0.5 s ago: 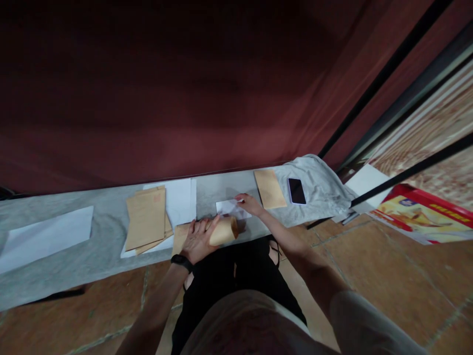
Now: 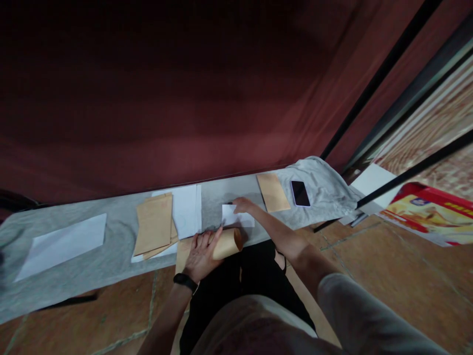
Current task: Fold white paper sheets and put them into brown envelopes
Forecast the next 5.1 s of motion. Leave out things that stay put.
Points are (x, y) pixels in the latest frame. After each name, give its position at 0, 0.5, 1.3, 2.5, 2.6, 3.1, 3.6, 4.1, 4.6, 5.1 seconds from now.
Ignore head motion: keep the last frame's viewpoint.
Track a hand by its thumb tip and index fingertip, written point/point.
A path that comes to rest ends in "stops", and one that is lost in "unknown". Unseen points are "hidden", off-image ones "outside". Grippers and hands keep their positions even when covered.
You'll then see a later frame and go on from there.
folded white paper: (240, 211) (245, 209) (252, 202) (243, 217) (242, 217) (245, 219) (245, 219) (248, 220) hidden hidden
brown envelope: (208, 248) (208, 242) (207, 236) (217, 231) (217, 231) (220, 231) (221, 231) (221, 228) (225, 218) (228, 209)
left hand: (218, 256)/(220, 229) (222, 248)/(217, 220) (223, 242)/(214, 216) (231, 242)/(224, 214) (231, 242)/(225, 214) (232, 242)/(229, 214) (233, 241)/(230, 215) (232, 238)/(232, 214) (227, 231)/(214, 221) (237, 228)/(234, 227)

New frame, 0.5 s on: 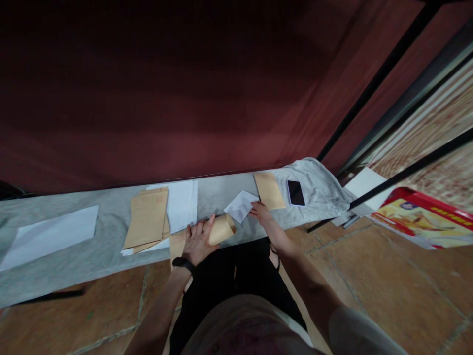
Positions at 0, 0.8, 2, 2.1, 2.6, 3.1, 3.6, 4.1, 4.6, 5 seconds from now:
folded white paper: (241, 206) (248, 200) (239, 214) (238, 214) (240, 216) (241, 216) (243, 217) hidden hidden hidden
brown envelope: (202, 238) (202, 232) (212, 227) (212, 227) (215, 227) (216, 227) (216, 224) (220, 214) (224, 205) (226, 203)
left hand: (216, 244)/(213, 216) (217, 239)/(209, 212) (225, 239)/(220, 210) (225, 239)/(221, 211) (227, 239)/(224, 211) (227, 238)/(225, 211) (227, 235)/(228, 210) (222, 227)/(209, 217) (232, 224)/(229, 224) (225, 220)/(225, 217)
right hand: (251, 204)/(251, 202) (261, 205)/(263, 203) (241, 222)/(240, 229) (239, 224)/(237, 230) (238, 223)/(237, 229) stops

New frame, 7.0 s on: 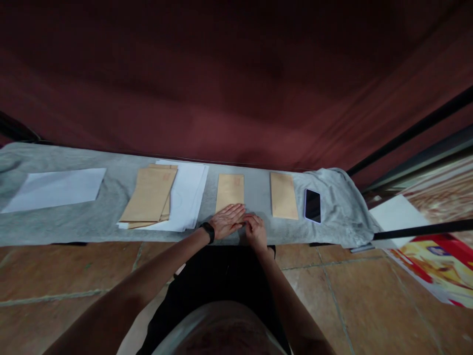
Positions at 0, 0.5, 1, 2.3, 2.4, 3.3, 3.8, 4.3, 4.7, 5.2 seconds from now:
left hand: (241, 226)/(245, 212) (237, 243)/(239, 224) (238, 244)/(243, 223) (236, 241)/(241, 227) (236, 241)/(240, 227) (235, 239)/(241, 226) (235, 237)/(241, 227) (234, 233)/(238, 227) (235, 218)/(237, 216) (241, 192)/(243, 182)
right hand: (248, 224)/(241, 221) (235, 217)/(229, 209) (231, 198)/(229, 187) (227, 212)/(222, 202) (228, 215)/(222, 205) (236, 195)/(234, 184) (236, 206)/(233, 194) (237, 223)/(232, 209) (239, 239)/(234, 223) (239, 241)/(234, 223)

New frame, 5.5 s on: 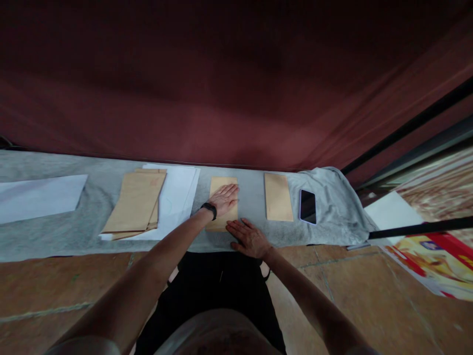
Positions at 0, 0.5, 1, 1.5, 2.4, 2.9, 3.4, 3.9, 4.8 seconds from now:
left hand: (236, 201)/(239, 190) (234, 216)/(239, 204) (231, 224)/(237, 213) (224, 235)/(228, 223) (216, 230)/(225, 226) (218, 240)/(223, 226) (225, 241)/(225, 223) (234, 241)/(231, 221) (231, 245)/(228, 224)
right hand: (232, 246)/(226, 228) (234, 244)/(228, 230) (235, 242)/(228, 232) (235, 235)/(231, 230) (235, 226)/(232, 225) (225, 241)/(225, 228) (233, 239)/(232, 226) (234, 240)/(233, 226) (227, 224)/(225, 211)

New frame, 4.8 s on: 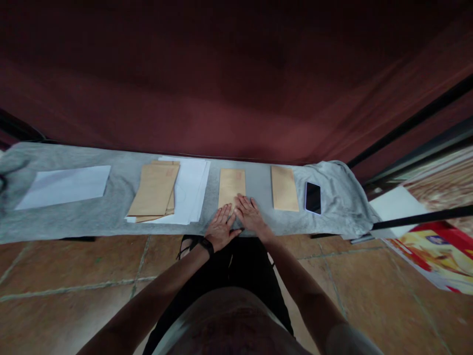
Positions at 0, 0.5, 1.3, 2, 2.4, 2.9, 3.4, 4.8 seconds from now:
brown envelope: (232, 192) (233, 193) (232, 192) (233, 192) (232, 191) (249, 190) (243, 193) (242, 193)
left hand: (240, 231)/(237, 212) (239, 231)/(241, 213) (238, 231)/(238, 213) (225, 221)/(224, 206) (224, 213)/(222, 199) (241, 208)/(233, 197) (232, 210)/(231, 200) (251, 196)/(255, 187)
right hand: (237, 211)/(234, 199) (235, 188)/(237, 177) (236, 222)/(235, 208) (232, 227)/(233, 214) (232, 224)/(234, 212) (246, 207)/(240, 213) (246, 215)/(240, 217) (249, 225)/(246, 213)

